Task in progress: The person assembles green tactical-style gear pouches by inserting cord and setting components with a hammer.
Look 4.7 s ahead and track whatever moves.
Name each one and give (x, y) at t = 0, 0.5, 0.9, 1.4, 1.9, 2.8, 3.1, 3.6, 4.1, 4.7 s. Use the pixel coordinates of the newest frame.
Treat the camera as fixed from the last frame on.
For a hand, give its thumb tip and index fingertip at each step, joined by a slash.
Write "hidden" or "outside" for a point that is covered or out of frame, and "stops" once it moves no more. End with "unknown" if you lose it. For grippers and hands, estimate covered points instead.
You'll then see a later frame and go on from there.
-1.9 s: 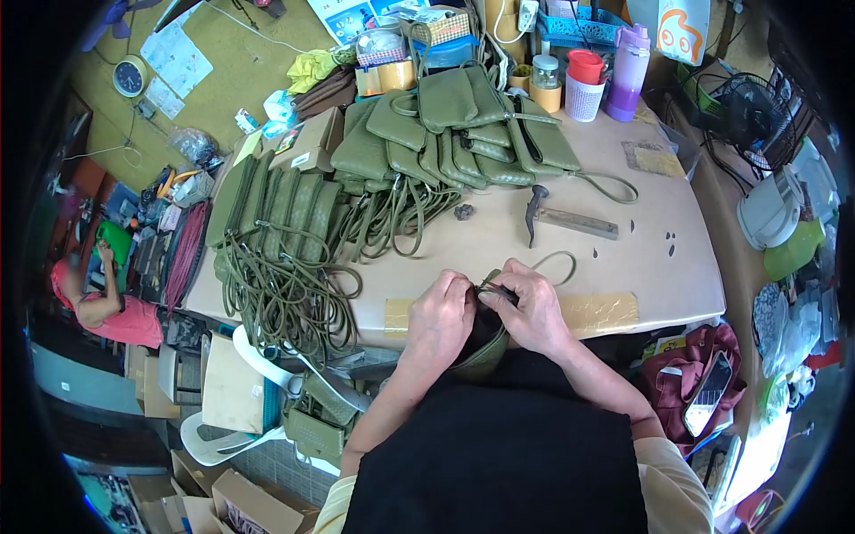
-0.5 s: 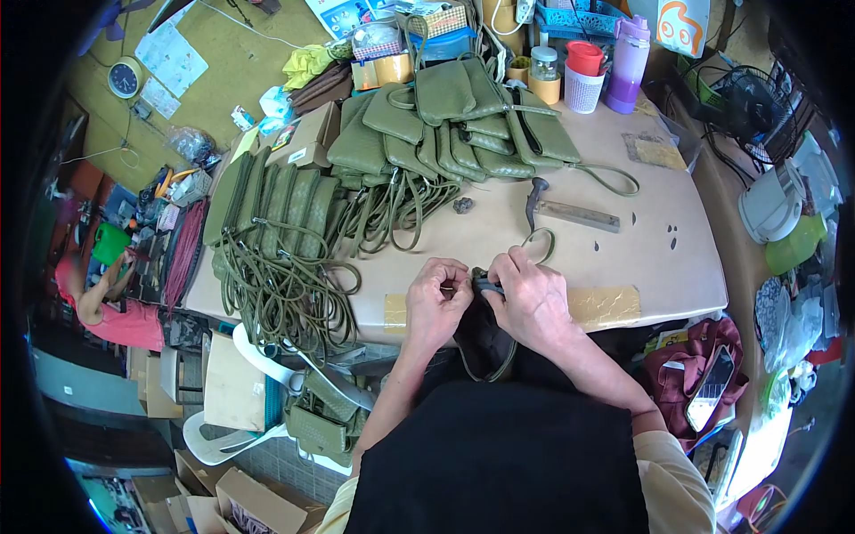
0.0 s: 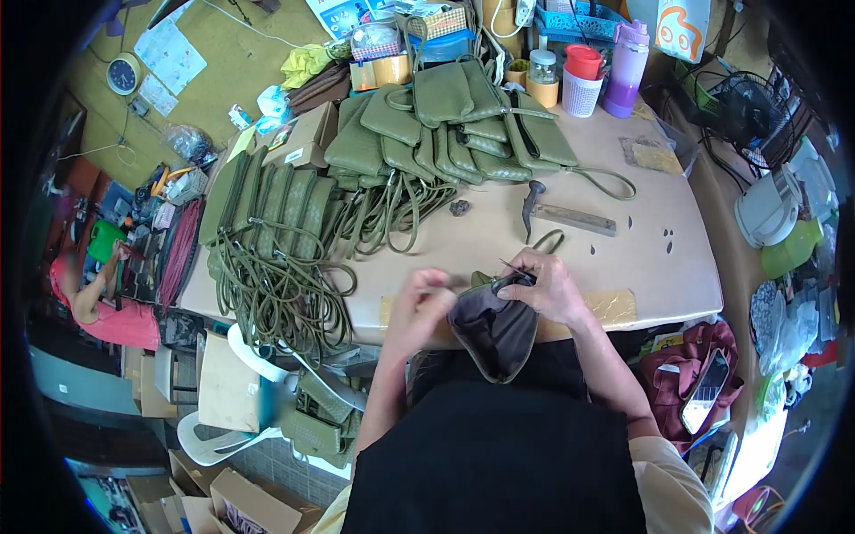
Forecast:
green woven zip pouch with wrist strap: (494, 328) (499, 339) (502, 338) (498, 336) (483, 332) (486, 327) (480, 316) (461, 276) (473, 252) (476, 257)
black thread snips: (518, 275) (517, 283) (516, 269) (521, 253) (516, 267) (523, 251) (522, 294) (531, 286) (521, 282) (534, 354)
left hand: (451, 296)/(444, 279) (494, 311)/(478, 288) (482, 305)/(474, 300) (484, 306)/(482, 281) (467, 292)/(473, 282) (462, 292)/(465, 277) (458, 285)/(456, 280) (434, 308)/(435, 308) (477, 296)/(456, 280) (471, 291)/(446, 277)
right hand: (503, 295)/(509, 279) (491, 300)/(500, 275) (493, 283)/(488, 275) (490, 262)/(499, 270) (492, 282)/(497, 269) (507, 257)/(512, 235) (482, 303)/(488, 287) (490, 291)/(489, 279) (490, 273)/(492, 284) (514, 367)/(516, 368)

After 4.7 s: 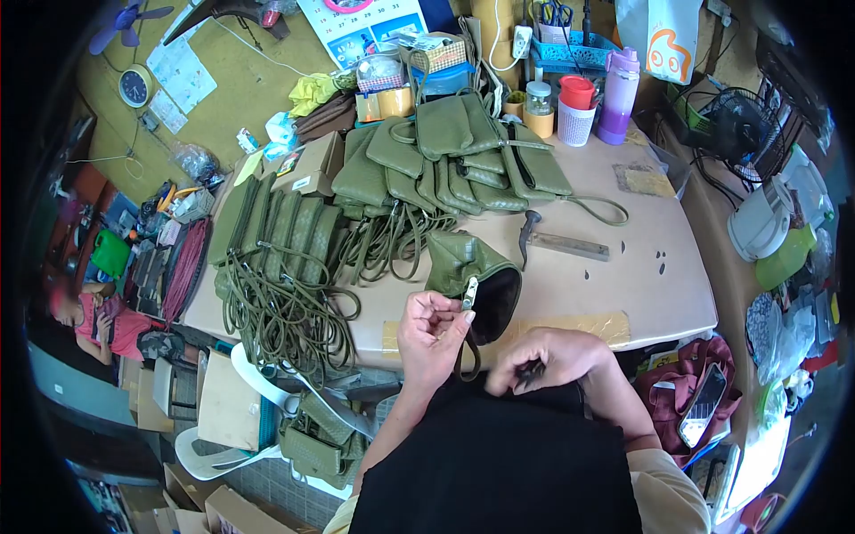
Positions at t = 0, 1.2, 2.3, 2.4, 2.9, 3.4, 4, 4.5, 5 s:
green woven zip pouch with wrist strap: (474, 283) (484, 270) (490, 344) (494, 355) (495, 358) (493, 357) (499, 351) stops
black thread snips: (529, 372) (527, 298) (573, 274) (570, 252) (513, 297) (514, 302) (549, 282) (574, 267) (574, 267)
left hand: (469, 315)/(446, 302) (482, 289)/(491, 294) (471, 306)/(468, 297) (471, 311)/(465, 307) (476, 320)/(475, 311) (468, 308)/(477, 317) (475, 317)/(483, 320) (466, 315)/(476, 324) (482, 324)/(481, 323)
right hand: (510, 385)/(512, 386) (500, 304)/(498, 307) (561, 256)/(499, 246) (537, 255)/(531, 218) (491, 306)/(492, 296) (489, 310)/(496, 306) (540, 280)/(552, 256) (497, 300)/(500, 295) (495, 302)/(494, 299)

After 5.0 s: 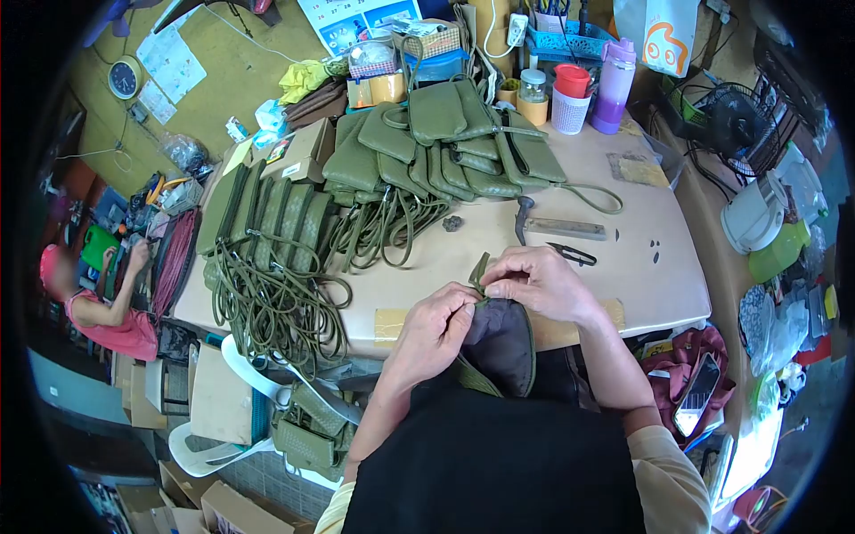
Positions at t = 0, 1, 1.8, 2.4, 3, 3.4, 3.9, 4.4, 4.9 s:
green woven zip pouch with wrist strap: (497, 344) (477, 338) (478, 335) (481, 343) (464, 323) (477, 321) (511, 328) (466, 312) (441, 279)
black thread snips: (572, 254) (568, 251) (499, 285) (503, 274) (551, 256) (565, 257) stops
left hand: (478, 311)/(476, 310) (464, 293)/(438, 259) (467, 298)/(441, 260) (456, 287)/(433, 258) (429, 284)/(415, 263) (451, 291)/(442, 256) (473, 298)/(459, 322) (410, 284)/(416, 276) (433, 287)/(435, 273)
right hand: (491, 288)/(490, 285) (569, 246)/(567, 244) (486, 291)/(494, 278) (495, 281)/(491, 271) (539, 266)/(544, 252) (478, 299)/(489, 281) (521, 273)/(531, 280) (495, 306)/(492, 306) (509, 284)/(485, 276)

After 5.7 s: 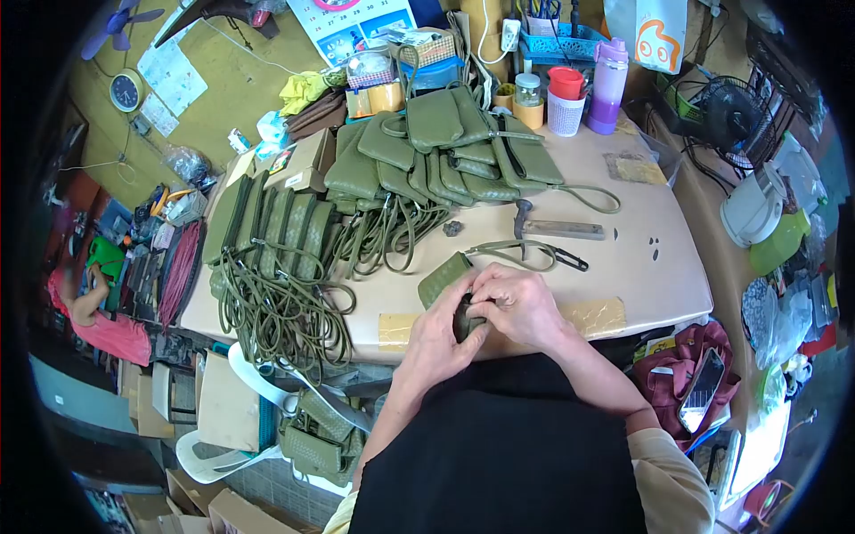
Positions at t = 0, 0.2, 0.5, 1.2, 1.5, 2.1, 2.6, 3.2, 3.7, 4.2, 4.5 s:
green woven zip pouch with wrist strap: (454, 296) (461, 303) (468, 308) (479, 295) (483, 321) (498, 349) (480, 338) (521, 346) (532, 363) (482, 302) (483, 303)
left hand: (486, 329)/(468, 271) (486, 322)/(472, 269) (486, 311)/(462, 256) (432, 290)/(417, 273) (452, 306)/(447, 273) (454, 295)/(457, 291) (376, 322)/(387, 323) (495, 318)/(498, 296) (467, 366)/(455, 362) unknown
right hand: (476, 308)/(476, 300) (486, 304)/(485, 301) (474, 288)/(481, 293) (492, 284)/(496, 272) (487, 294)/(488, 287) (488, 310)/(506, 294) (550, 285)/(555, 308) (510, 309)/(530, 321) (553, 277)/(548, 294) (513, 305)/(517, 295) (514, 305)/(515, 299)

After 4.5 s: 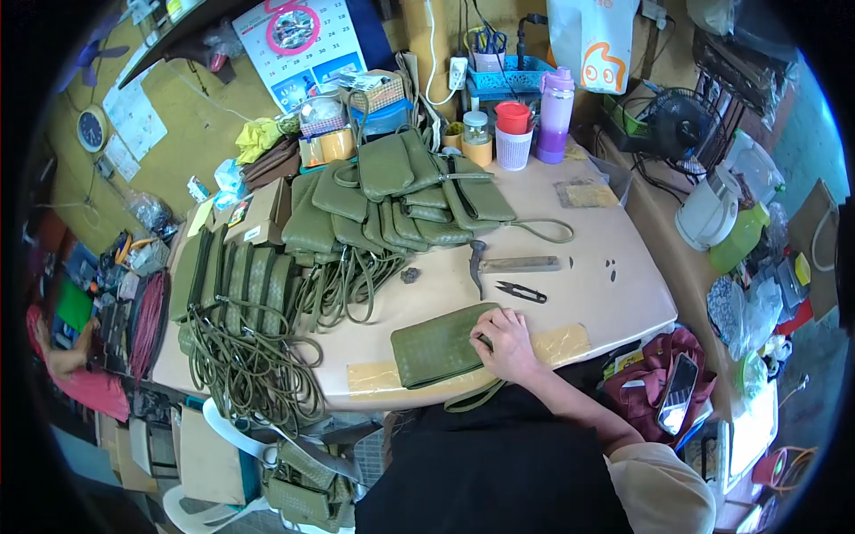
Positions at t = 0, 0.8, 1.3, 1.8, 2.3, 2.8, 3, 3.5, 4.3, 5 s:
left hand: (365, 490)/(370, 488) (372, 502)/(376, 500) (378, 512)/(382, 508) (377, 515)/(381, 512) unknown

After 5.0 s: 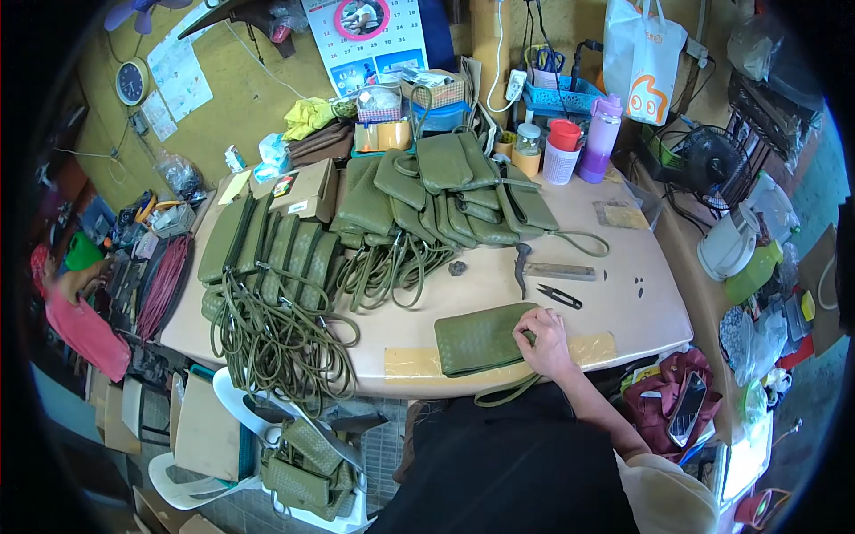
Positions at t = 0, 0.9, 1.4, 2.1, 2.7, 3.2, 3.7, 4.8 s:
green woven zip pouch with wrist strap: (486, 339) (486, 339) (486, 339) (491, 334) (492, 349) (507, 360) (487, 345) (485, 377)
right hand: (519, 336)/(520, 334) (516, 338)/(521, 331) (523, 363)/(520, 332) (542, 342)/(526, 326) (531, 309)/(537, 305) (542, 319)/(546, 316) (505, 356)/(514, 320) (495, 347)/(507, 348)

